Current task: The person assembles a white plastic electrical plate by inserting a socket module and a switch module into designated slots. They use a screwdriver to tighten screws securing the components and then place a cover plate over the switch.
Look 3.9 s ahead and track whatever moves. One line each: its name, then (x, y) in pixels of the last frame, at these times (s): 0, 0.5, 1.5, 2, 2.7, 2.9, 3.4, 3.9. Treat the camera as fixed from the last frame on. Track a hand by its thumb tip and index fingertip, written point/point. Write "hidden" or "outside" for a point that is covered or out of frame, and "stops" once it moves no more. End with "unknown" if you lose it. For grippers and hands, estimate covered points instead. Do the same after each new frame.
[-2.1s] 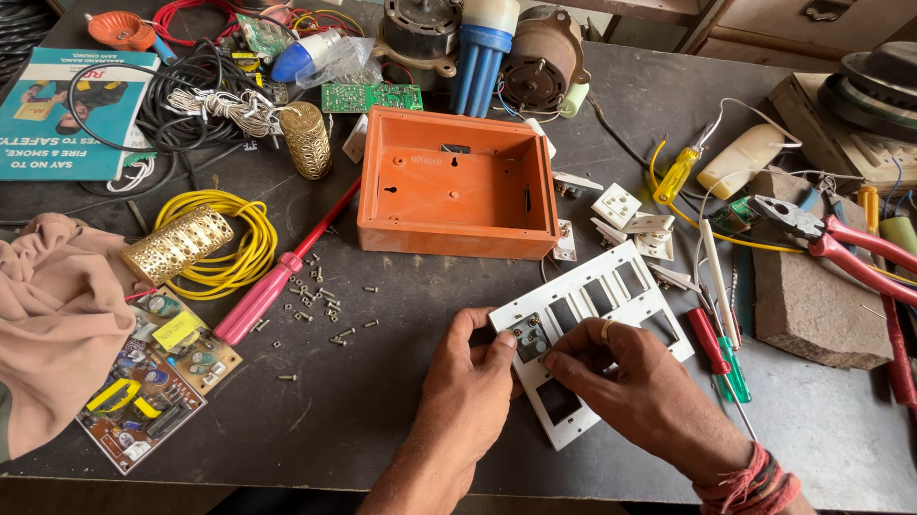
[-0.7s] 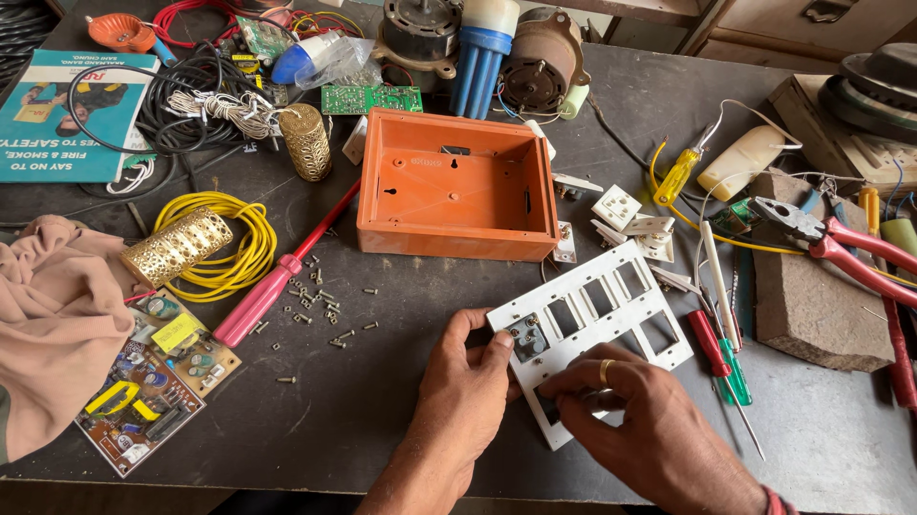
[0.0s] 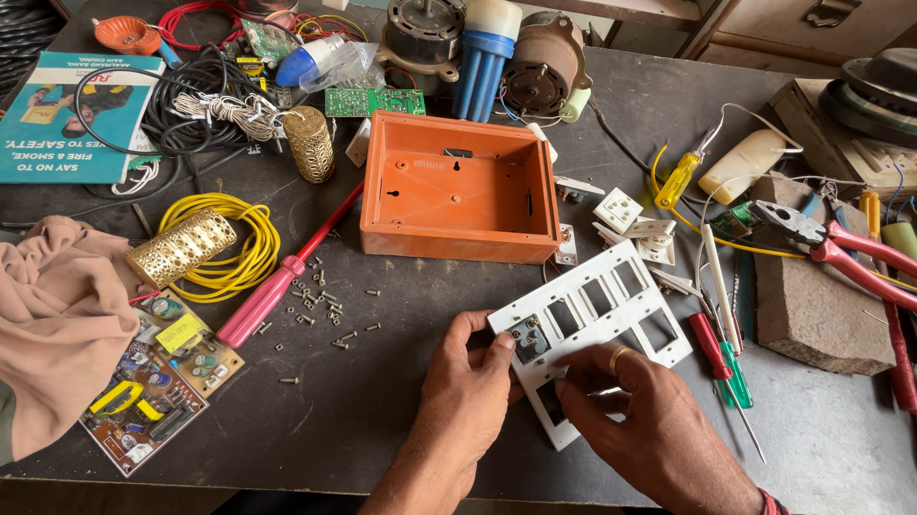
white plastic electrical plate: (590, 333) (604, 320) (567, 358) (575, 359) (571, 369) (570, 365) (565, 370) (565, 371)
right hand: (569, 399)/(557, 375) (465, 373)/(445, 347) (487, 288)/(481, 275) (542, 319)/(534, 307) (531, 321)/(527, 310) (543, 320)/(524, 303) (555, 322)/(529, 304) (561, 320)/(534, 311)

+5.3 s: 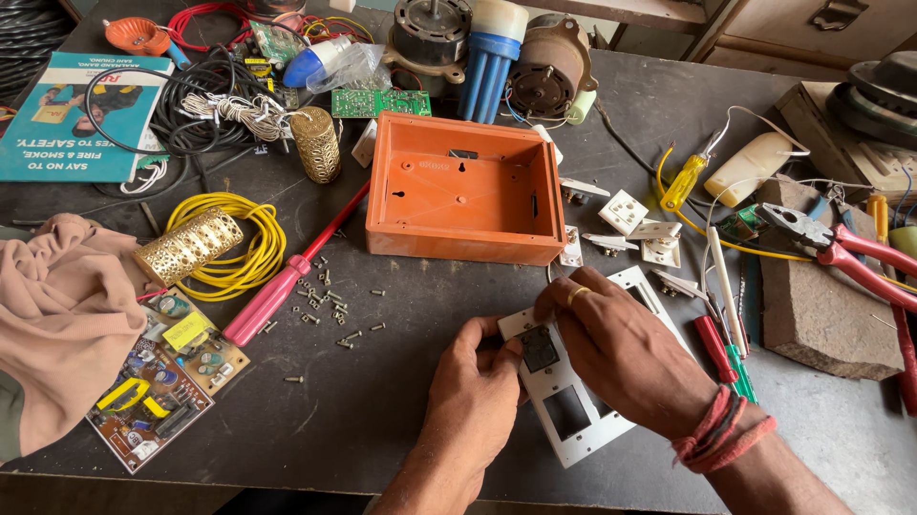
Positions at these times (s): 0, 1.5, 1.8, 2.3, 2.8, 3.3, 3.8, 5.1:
white plastic electrical plate: (570, 375) (577, 392) (579, 395) (575, 400) (573, 340) (555, 306) (561, 321) (546, 327)
white socket module: (537, 348) (537, 357) (534, 361) (531, 360) (525, 324) (531, 311) (505, 342) (510, 343)
small red-handled screwdriver: (724, 366) (724, 366) (724, 366) (724, 366) (724, 366) (724, 366) (724, 366) (569, 307)
left hand: (516, 340)/(517, 340) (524, 338)/(522, 334) (521, 341)/(517, 334) (520, 340)/(513, 339) (503, 315)/(508, 301) (502, 325)/(489, 277) (483, 332)/(493, 341) (496, 338)/(506, 340)
right hand: (559, 317)/(544, 314) (540, 324)/(552, 324) (537, 327)/(550, 322) (538, 340)/(546, 324) (576, 306)/(570, 260) (599, 322)/(624, 301) (600, 388)/(586, 361) (555, 331)/(575, 255)

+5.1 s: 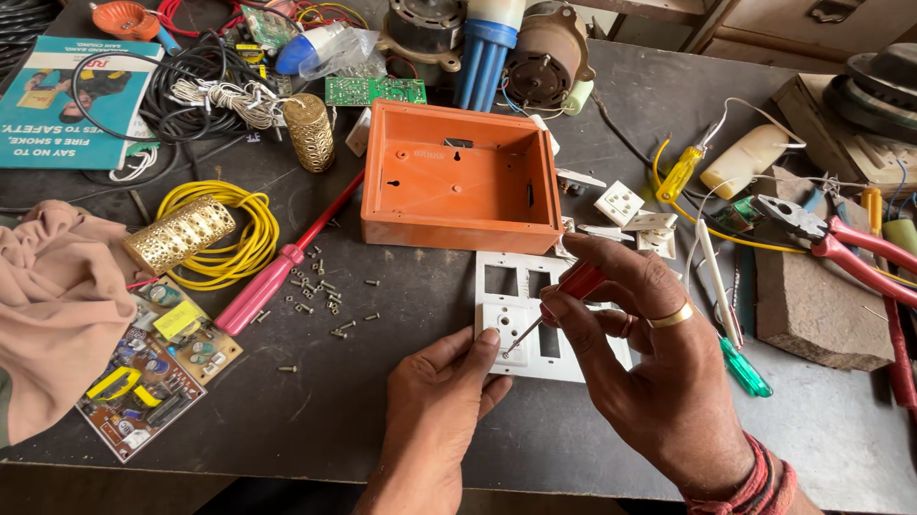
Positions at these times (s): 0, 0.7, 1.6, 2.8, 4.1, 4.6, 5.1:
white socket module: (506, 333) (505, 335) (508, 336) (505, 334) (485, 355) (491, 356) (493, 356)
small red-handled screwdriver: (565, 293) (555, 305) (550, 329) (563, 322) hidden (567, 293) (563, 294)
left hand: (491, 327)/(502, 330) (490, 329)/(499, 333) (494, 331)/(497, 333) (488, 329)/(497, 331) (443, 311)/(479, 318) (457, 314)/(496, 328) (456, 313)/(501, 327)
right hand: (551, 319)/(571, 243) (566, 331)/(567, 247) (561, 328)/(559, 249) (547, 314)/(572, 241) (617, 292)/(581, 245) (590, 285)/(618, 251) (578, 282)/(612, 240)

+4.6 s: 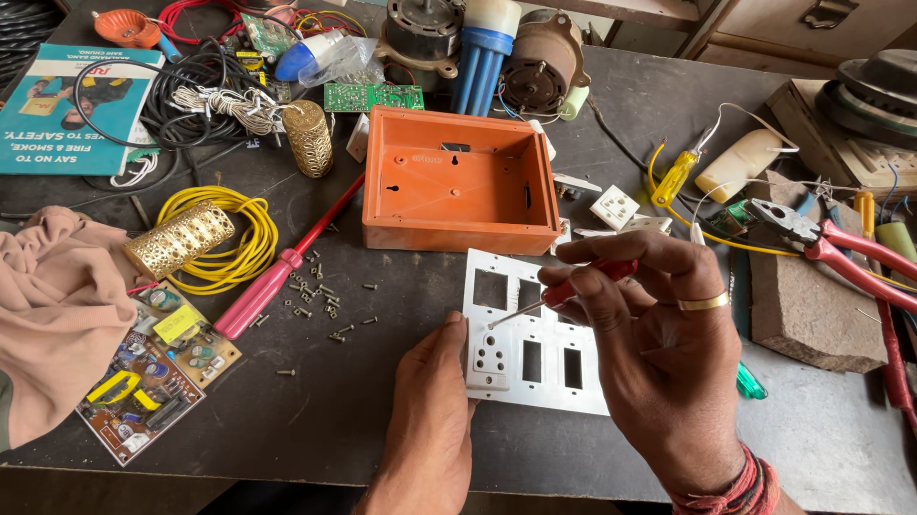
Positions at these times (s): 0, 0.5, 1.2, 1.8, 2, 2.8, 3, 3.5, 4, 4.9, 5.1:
white plastic electrical plate: (550, 332) (551, 331) (556, 334) (555, 334) (553, 334) (555, 333) (555, 335) (552, 332) (548, 335) (533, 328) (532, 326)
small red-handled screwdriver: (562, 292) (556, 293) (557, 297) (558, 296) (564, 295) (565, 293) (558, 290) (557, 290) (721, 312) (721, 345) (721, 345)
white switch module: (664, 275) (664, 275) (664, 275) (664, 275) (664, 275) (664, 275) (664, 275) (664, 275) (664, 275) (539, 358) (537, 372)
left hand: (455, 315)/(494, 329) (454, 313)/(499, 327) (461, 314)/(503, 337) (461, 315)/(503, 335) (457, 315)/(501, 333) (459, 316)/(504, 339) (462, 313)/(508, 332) (457, 311)/(503, 330) (452, 311)/(490, 325) (472, 313)/(473, 323) (472, 314)/(470, 326)
right hand: (585, 284)/(613, 251) (574, 282)/(606, 240) (555, 288)/(581, 219) (569, 289)/(573, 218) (572, 273)/(582, 217) (569, 274)/(582, 217) (560, 274)/(570, 212) (563, 287)/(567, 211) (683, 282)/(694, 290) (559, 375)/(545, 354) (556, 384)/(560, 381)

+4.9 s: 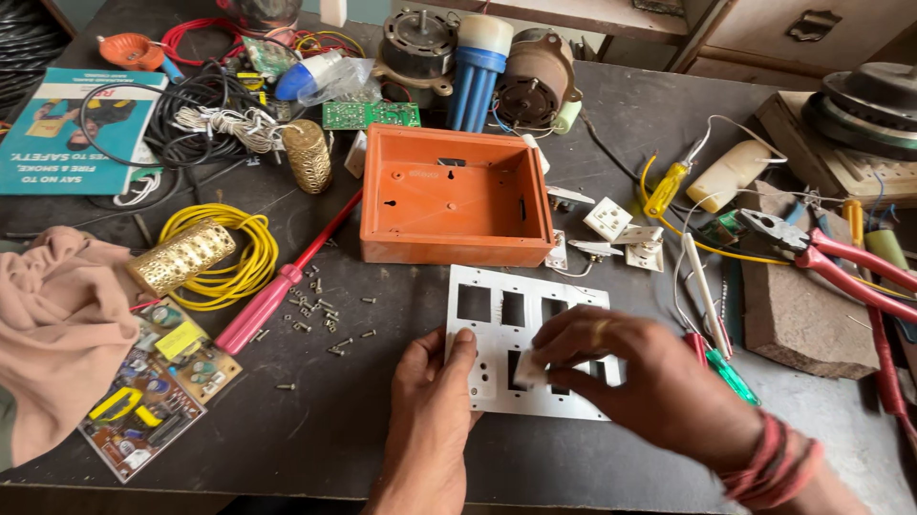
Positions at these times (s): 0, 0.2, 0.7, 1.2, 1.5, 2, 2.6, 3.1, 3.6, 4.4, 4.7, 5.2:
white plastic electrical plate: (527, 339) (526, 337) (532, 339) (525, 340) (527, 339) (524, 330) (531, 332) (536, 338) (535, 338) (532, 332) (530, 335) (510, 324)
white socket module: (483, 370) (483, 370) (485, 371) (484, 370) (484, 369) (483, 368) (486, 366) (486, 368) (485, 369) (485, 367) (484, 367) (470, 354)
white switch module: (532, 369) (530, 383) (532, 382) (546, 350) (546, 339) (531, 362) (523, 366) (523, 367) (522, 367) (521, 365) (536, 333) (529, 334)
left hand: (466, 325)/(469, 335) (467, 326)/(465, 338) (465, 327)/(466, 340) (465, 326)/(466, 337) (464, 325)/(465, 336) (463, 324)/(465, 335) (466, 324)/(465, 333) (466, 325)/(466, 335) (466, 323)/(465, 334) (463, 323)/(460, 335) (463, 326)/(458, 337) (445, 319)/(447, 330)
right hand: (552, 385)/(538, 365) (549, 395)/(553, 392) (564, 419)/(524, 353) (541, 346)/(531, 342) (574, 288)/(537, 327) (543, 333)/(521, 350) (552, 339)/(537, 332) (554, 424)/(585, 423) (606, 497)/(645, 477) (528, 404)/(520, 336) (562, 350)/(565, 339) (529, 355)/(538, 398)

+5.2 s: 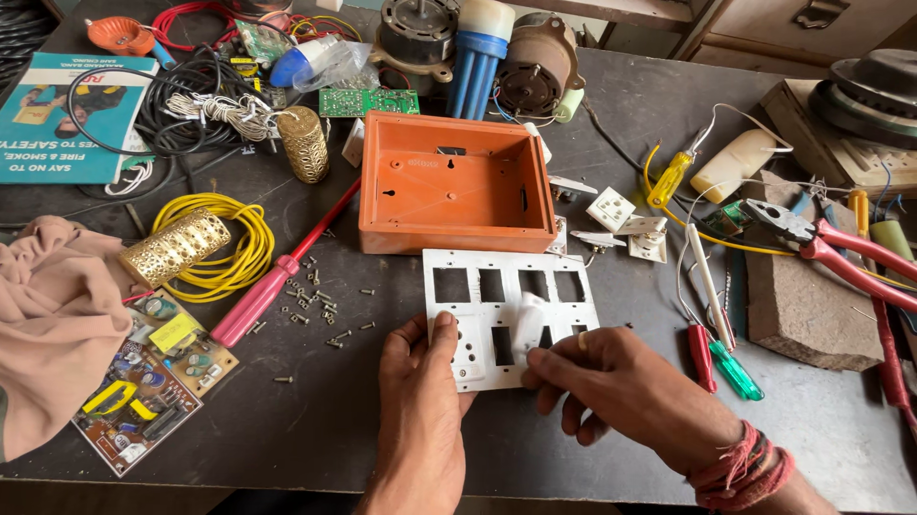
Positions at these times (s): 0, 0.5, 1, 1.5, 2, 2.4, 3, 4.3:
white switch module: (529, 328) (560, 328) (531, 349) (505, 348) (506, 348) (508, 349) stops
left hand: (443, 313)/(444, 324) (443, 313)/(446, 324) (453, 312)/(467, 318) (447, 316)/(466, 323) (448, 312)/(468, 316) (448, 310)/(465, 315) (478, 337)/(472, 318) (484, 334)/(484, 330)
right hand: (529, 349)/(538, 393) (556, 352)/(570, 293) (554, 325)/(530, 324) (735, 275)/(722, 254) (792, 295)/(804, 275) (778, 291)/(794, 259) (528, 409)/(522, 321) (524, 396)/(506, 319)

